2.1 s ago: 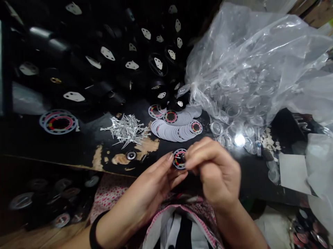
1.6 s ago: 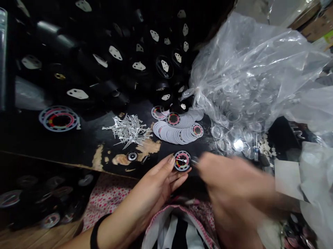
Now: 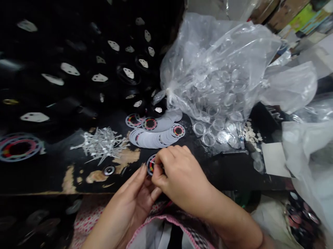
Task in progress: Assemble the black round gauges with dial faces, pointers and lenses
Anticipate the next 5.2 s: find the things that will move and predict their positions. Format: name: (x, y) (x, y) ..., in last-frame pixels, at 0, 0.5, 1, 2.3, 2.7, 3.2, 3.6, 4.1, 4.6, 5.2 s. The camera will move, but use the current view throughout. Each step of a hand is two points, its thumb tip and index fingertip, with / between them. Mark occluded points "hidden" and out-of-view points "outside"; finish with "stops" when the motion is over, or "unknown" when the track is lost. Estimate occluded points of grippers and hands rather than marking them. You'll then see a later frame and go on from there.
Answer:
black round gauge with dial: (154, 165) (159, 170) (156, 158) hidden hidden hidden hidden hidden hidden hidden
black round gauge housing: hidden hidden hidden (81, 111) (102, 123) (145, 157) (153, 158) (146, 155) (155, 155) (154, 162)
printed ring dial face: (178, 131) (178, 131) (178, 131) (178, 131) (178, 131) (178, 131) (180, 132) (180, 132) (158, 156) (152, 164)
clear round lens: (199, 129) (199, 129) (172, 152) hidden hidden hidden hidden hidden hidden hidden
left hand: (153, 164)/(155, 162) (159, 164)/(159, 157) (146, 153)/(159, 153) (89, 113)/(88, 101) (87, 123)/(91, 114) (147, 154)/(146, 141) (144, 154)/(147, 145) (133, 146)/(149, 143) (150, 155)/(156, 145) (158, 164)/(161, 148)
right hand: (157, 162)/(158, 166) (196, 132)/(201, 125) (181, 145)/(173, 134) (144, 167)/(143, 176) (146, 155)/(141, 145) (171, 146)/(165, 139) (177, 136)/(180, 126) (184, 129)/(180, 133) (163, 147)/(163, 149) (158, 159)/(166, 155)

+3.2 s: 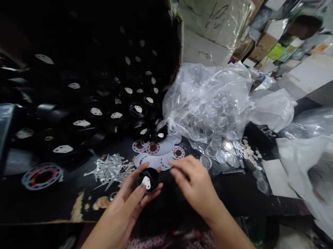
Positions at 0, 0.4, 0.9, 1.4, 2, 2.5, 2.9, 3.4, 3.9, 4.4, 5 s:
black round gauge housing: (148, 181) (155, 181) (149, 179) (157, 178) (156, 185) (98, 204) (94, 196) (109, 183) (145, 177) (151, 182) (147, 193)
printed ring dial face: (178, 153) (179, 154) (179, 155) (159, 179) (154, 188) (99, 204) (95, 196) (110, 184) (145, 178) (152, 185) hidden
white pointer needle: hidden hidden hidden hidden hidden hidden (127, 176) (132, 178) (151, 184) (151, 186) (151, 200)
left hand: (150, 178)/(149, 165) (147, 179)/(150, 169) (137, 171)/(152, 167) (152, 179)/(157, 168) (160, 187)/(162, 171) (96, 203)/(104, 193) (91, 194)/(99, 185) (108, 181)/(116, 176) (140, 179)/(141, 165) (154, 185)/(154, 173) (151, 201)/(150, 183)
right hand: (171, 169)/(166, 162) (177, 158)/(180, 148) (182, 152)/(179, 155) (164, 171)/(164, 173) (159, 183)/(166, 178) (130, 165)/(134, 166) (133, 163)/(136, 164) (137, 177)/(134, 181) (158, 181)/(158, 188) (159, 183)/(159, 191) (157, 196)/(158, 204)

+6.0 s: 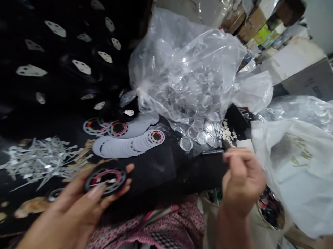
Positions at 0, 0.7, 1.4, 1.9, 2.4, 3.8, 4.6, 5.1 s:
black round gauge housing: (106, 180) (140, 176) (139, 180) (141, 174) (142, 179) (134, 175) (125, 193) hidden
printed ring dial face: (106, 181) (140, 176) (139, 180) (141, 174) (142, 179) (134, 175) hidden hidden
white pointer needle: (109, 182) hidden hidden (141, 174) (142, 179) (134, 174) hidden hidden
clear round lens: (186, 144) (186, 144) (186, 144) (186, 144) (186, 144) (192, 141) (128, 195) hidden
thin metal tool: (213, 153) hidden hidden (198, 157) (219, 155) stops
left hand: (111, 177)/(115, 167) (135, 171)/(148, 166) (137, 170)/(146, 167) (134, 171)/(144, 171) (130, 174)/(142, 164) (128, 169)/(137, 163) (135, 194)/(139, 170) outside
right hand: (217, 154)/(213, 158) (141, 179)/(130, 202) (145, 185)/(137, 212) (215, 158)/(208, 160) (237, 162)/(234, 159) (194, 143)/(190, 137) (127, 164)/(132, 182) unknown

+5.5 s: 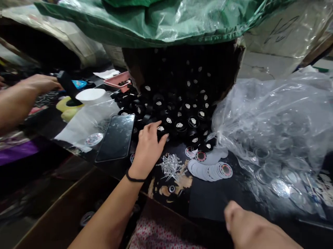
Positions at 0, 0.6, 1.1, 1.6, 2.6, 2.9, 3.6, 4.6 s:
black round gauge housing: (160, 131) (207, 195) (194, 190) (204, 183) (206, 190) (187, 199) (166, 174) (204, 184)
printed ring dial face: (225, 169) (225, 169) (227, 167) (221, 176) (206, 193) (187, 202) (166, 175) (205, 186)
left hand: (166, 133)/(162, 121) (205, 195)/(204, 184) (195, 185)/(193, 178) (197, 175)/(205, 173) (209, 192)/(211, 180) (188, 197)/(188, 186) (168, 172)/(169, 166) (205, 187)/(203, 178)

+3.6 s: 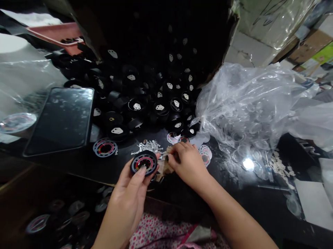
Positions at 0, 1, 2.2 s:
black round gauge housing: (144, 164) (187, 169) (197, 182)
printed ring dial face: (144, 165) (188, 171) (195, 182)
white pointer needle: hidden (189, 172) (197, 181)
left hand: (147, 161)/(149, 154) (189, 172)/(186, 163) (194, 179)/(197, 175)
right hand: (169, 155)/(170, 157) (195, 172)/(194, 178) (277, 179)/(272, 176)

